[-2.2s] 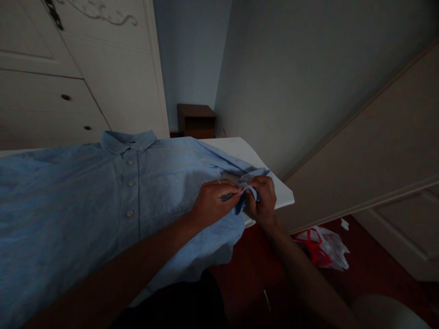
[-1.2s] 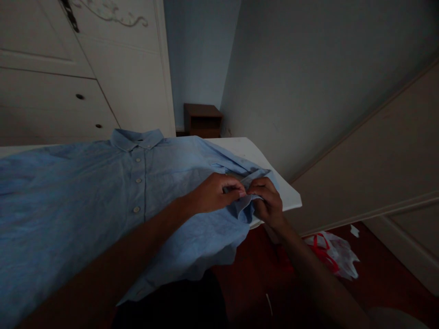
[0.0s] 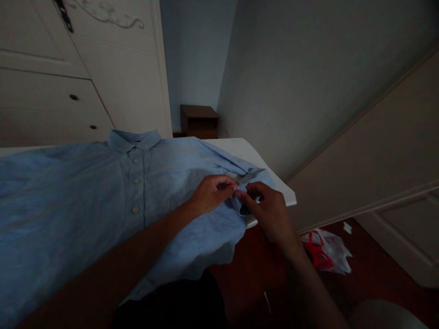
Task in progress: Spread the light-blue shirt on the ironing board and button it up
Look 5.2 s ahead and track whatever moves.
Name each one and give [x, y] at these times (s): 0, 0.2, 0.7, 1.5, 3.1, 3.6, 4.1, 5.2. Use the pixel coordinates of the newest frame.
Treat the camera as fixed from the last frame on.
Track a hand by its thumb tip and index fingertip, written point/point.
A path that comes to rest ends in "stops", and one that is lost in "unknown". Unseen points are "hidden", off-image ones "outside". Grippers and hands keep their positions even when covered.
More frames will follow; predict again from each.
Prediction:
light-blue button-up shirt: [136, 207] [137, 207] [137, 206] [138, 205] [110, 251] [127, 222] [135, 214] [140, 205]
left hand: [236, 187]/[237, 190] [236, 187]/[237, 191] [234, 187]/[235, 191] [240, 188]/[244, 185] unknown
right hand: [239, 192]/[243, 194] [242, 191]/[243, 198] [248, 197]/[253, 203] [243, 188]/[244, 190] [256, 176]/[242, 152] [200, 165]/[190, 147] [199, 150]/[181, 144] [205, 169]/[203, 164]

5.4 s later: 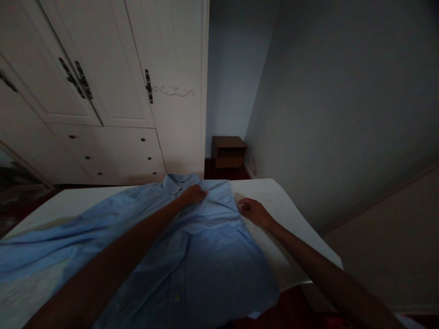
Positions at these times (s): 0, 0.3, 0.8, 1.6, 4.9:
light-blue button-up shirt: [180, 240] [181, 243] [178, 246] [170, 261] [176, 241]
left hand: [211, 192]/[203, 199] [206, 204]/[197, 212] [193, 199]/[182, 207] unknown
right hand: [242, 211]/[237, 204] [222, 234]/[215, 220] [224, 232]/[219, 232] [200, 233]/[189, 236] [231, 181]/[226, 179]

